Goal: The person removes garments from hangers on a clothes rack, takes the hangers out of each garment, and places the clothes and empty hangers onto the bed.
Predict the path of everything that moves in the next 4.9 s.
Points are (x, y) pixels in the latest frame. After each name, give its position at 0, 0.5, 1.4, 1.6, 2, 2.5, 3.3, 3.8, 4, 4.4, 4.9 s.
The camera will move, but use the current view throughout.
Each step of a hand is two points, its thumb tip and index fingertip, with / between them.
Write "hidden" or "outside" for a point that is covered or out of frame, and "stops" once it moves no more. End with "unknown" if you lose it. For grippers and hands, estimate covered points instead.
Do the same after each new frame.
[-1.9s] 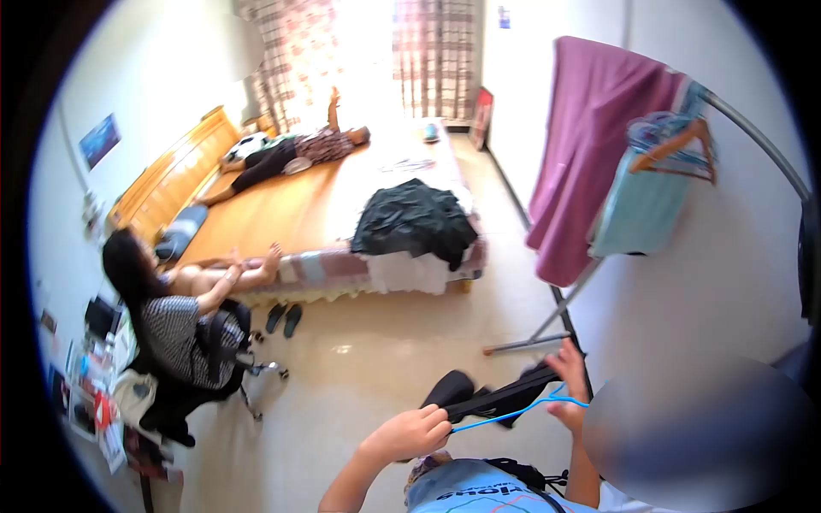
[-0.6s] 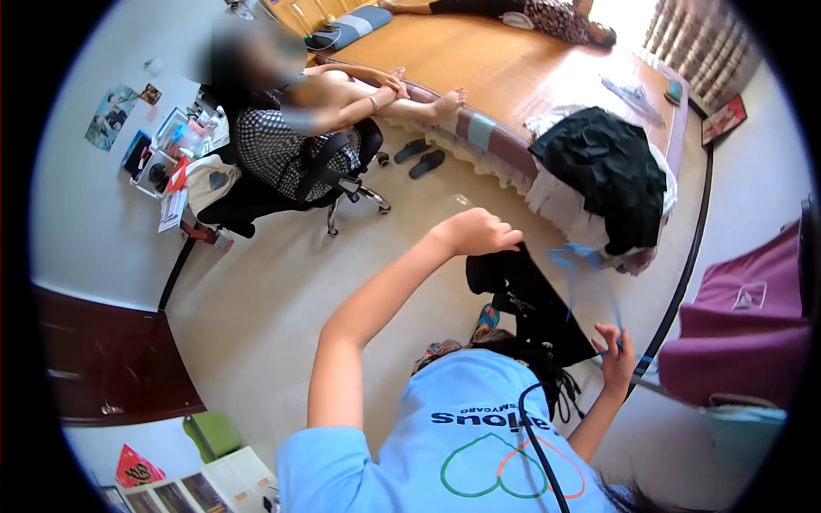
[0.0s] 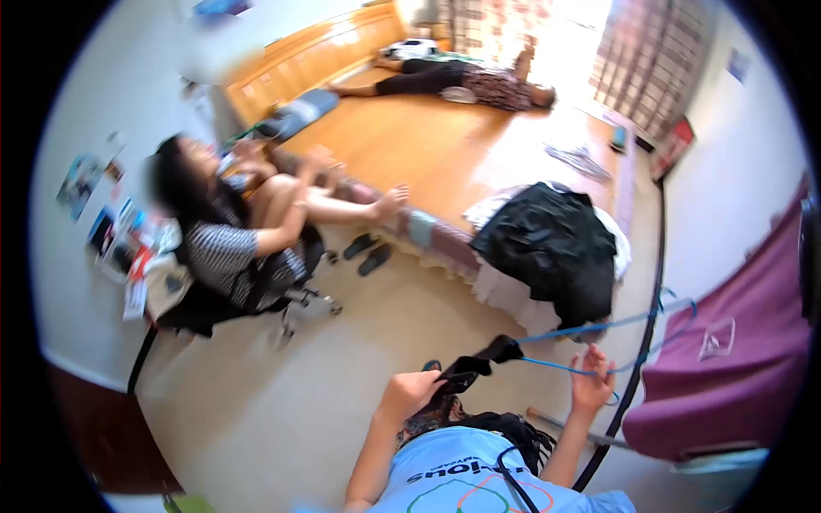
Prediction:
black shorts: (464, 372) (464, 312) (548, 243) stops
blue wire hanger: (616, 340) (628, 311) (581, 279) (530, 255) (483, 264) (514, 229) (579, 156) stops
left hand: (441, 382)/(437, 378) (519, 210)/(512, 198) (584, 219)/(573, 204) (580, 183)/(564, 173) (516, 172)/(532, 184) (539, 144)/(549, 155) (541, 178)/(536, 178) (540, 177)/(534, 177) (550, 203)/(543, 203) (561, 259)/(552, 262) (522, 395)/(514, 401)
right hand: (614, 364)/(605, 358) (651, 290)/(639, 297) (638, 200)/(630, 208) (596, 158)/(595, 171) (542, 140)/(535, 148) (567, 167)/(582, 147) (595, 137)/(605, 119) (573, 234)/(578, 240) (579, 237)/(583, 242) (572, 289)/(577, 289) (504, 317)/(506, 315)

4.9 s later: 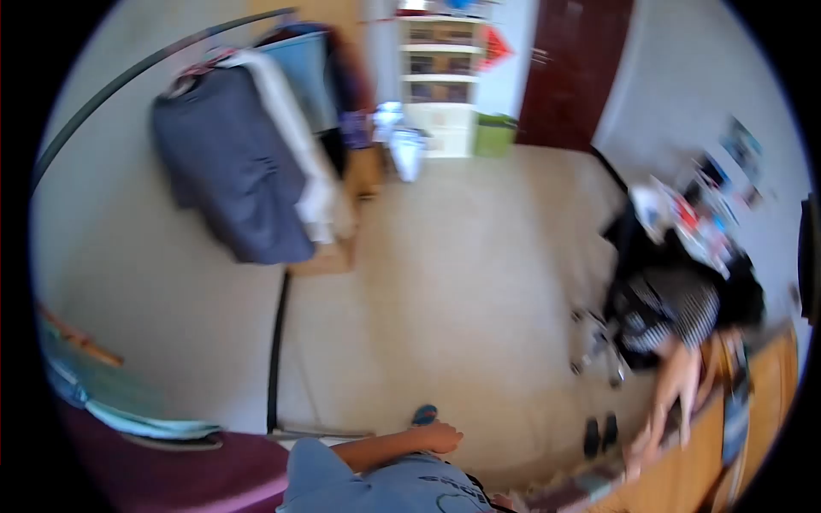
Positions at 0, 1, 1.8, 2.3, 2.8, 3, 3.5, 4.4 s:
gray T-shirt: (231, 167) (226, 151) (178, 165) (273, 308) (462, 363) (502, 362) (566, 418) outside
pink wire hanger: hidden (188, 64) (159, 89) (182, 96) stops
left hand: (456, 447)/(454, 438) (242, 59)/(209, 63) (159, 111)/(162, 107) (290, 318)/(289, 315) (418, 307)/(422, 310) (511, 329)/(518, 330) (627, 385)/(635, 376) outside
right hand: (494, 491)/(492, 493) (402, 254)/(406, 256) (322, 257)/(323, 256) (314, 276)/(301, 277) (435, 327)/(424, 355) (472, 350)/(470, 356) (517, 495)/(513, 490) unknown

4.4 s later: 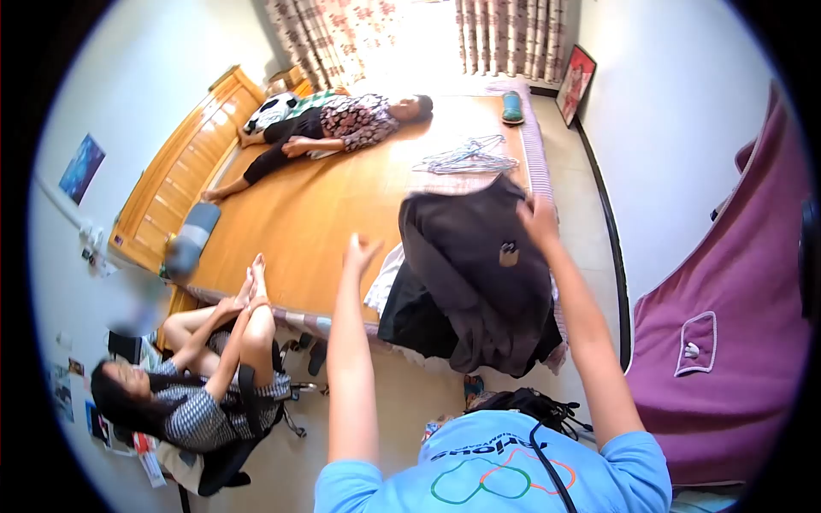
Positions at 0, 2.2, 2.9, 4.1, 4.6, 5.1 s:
right hand: (520, 205)/(529, 203) outside unknown

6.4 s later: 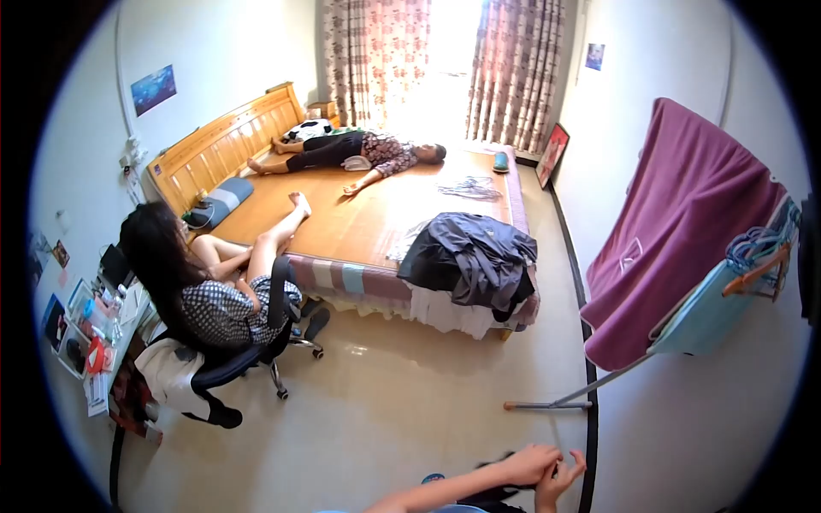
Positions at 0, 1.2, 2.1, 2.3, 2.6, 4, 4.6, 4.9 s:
black T-shirt: (494, 487) (509, 337) (539, 257) (509, 246) (501, 221) (464, 255) stops
left hand: (551, 469)/(557, 460) (497, 314)/(505, 306) (476, 203)/(481, 194) (456, 183)/(463, 174) (465, 139)/(465, 135) (448, 336)/(444, 343) (477, 451)/(480, 454) outside
right hand: (556, 458)/(558, 465) (543, 252)/(554, 262) (556, 152)/(570, 164) (559, 160)/(573, 172) (547, 130)/(553, 141) (437, 304)/(436, 305) (384, 429)/(381, 425) outside

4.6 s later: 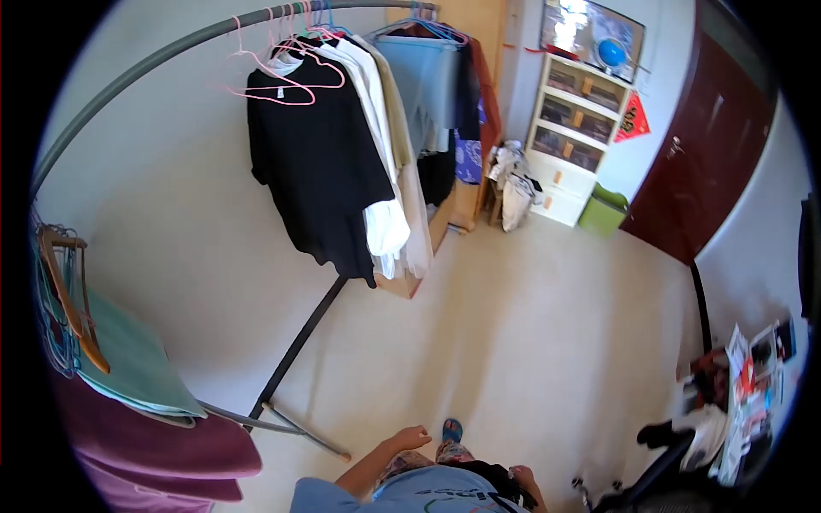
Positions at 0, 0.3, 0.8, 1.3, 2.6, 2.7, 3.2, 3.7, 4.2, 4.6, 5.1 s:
pink wire hanger: (269, 85) (269, 85) (269, 85) (286, 86) (462, 406) (468, 440) outside outside hidden hidden hidden
pink wire hanger: (305, 69) (305, 69) (305, 69) (290, 85) (457, 402) (464, 435) outside outside hidden hidden hidden
left hand: (433, 438)/(426, 433) (439, 362)/(437, 359) (249, 66)/(237, 61) (276, 30)/(267, 38) (465, 427)/(460, 412) (474, 467)/(468, 452) outside unknown
right hand: (510, 469)/(511, 472) (506, 342)/(506, 339) (320, 62)/(326, 50) (281, 71)/(287, 60) (439, 388)/(428, 390) (447, 422)/(434, 424) outside outside unknown

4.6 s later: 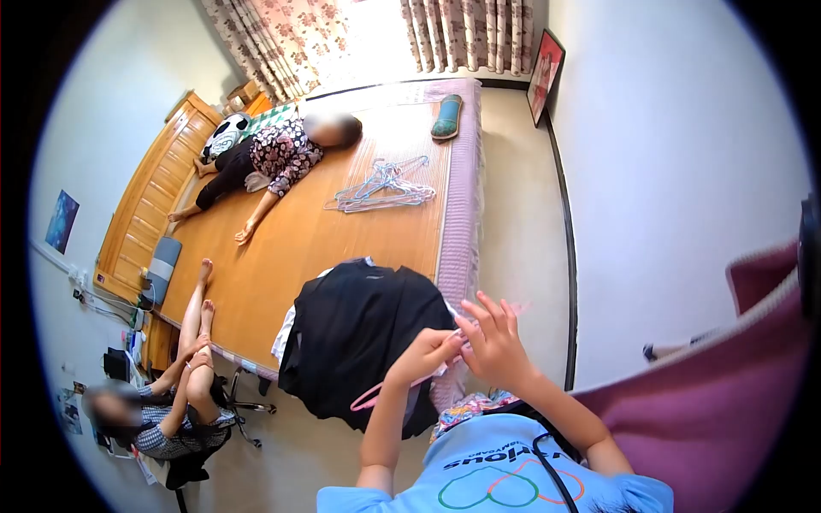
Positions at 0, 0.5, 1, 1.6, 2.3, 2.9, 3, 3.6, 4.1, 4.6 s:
pink wire hanger: (436, 359) (458, 270) (393, 177) (354, 174) (370, 187) (378, 194) (378, 194) hidden hidden hidden
pink wire hanger: (441, 359) (461, 272) (395, 178) (356, 175) (372, 186) (378, 194) (378, 194) hidden hidden hidden
left hand: (457, 338)/(457, 357) (478, 238)/(474, 258) (428, 178)/(405, 166) (376, 181)/(380, 181) (387, 208)/(388, 219) (507, 322)/(513, 327) (513, 353)/(512, 354) (477, 439)/(475, 437) outside outside
right hand: (463, 349)/(461, 322) (480, 237)/(481, 236) (414, 167)/(413, 165) (372, 132)/(368, 135) (393, 168)/(392, 161) (451, 239)/(452, 233) (451, 259)/(449, 253) (438, 373)/(436, 370) (362, 507)/(365, 502) outside

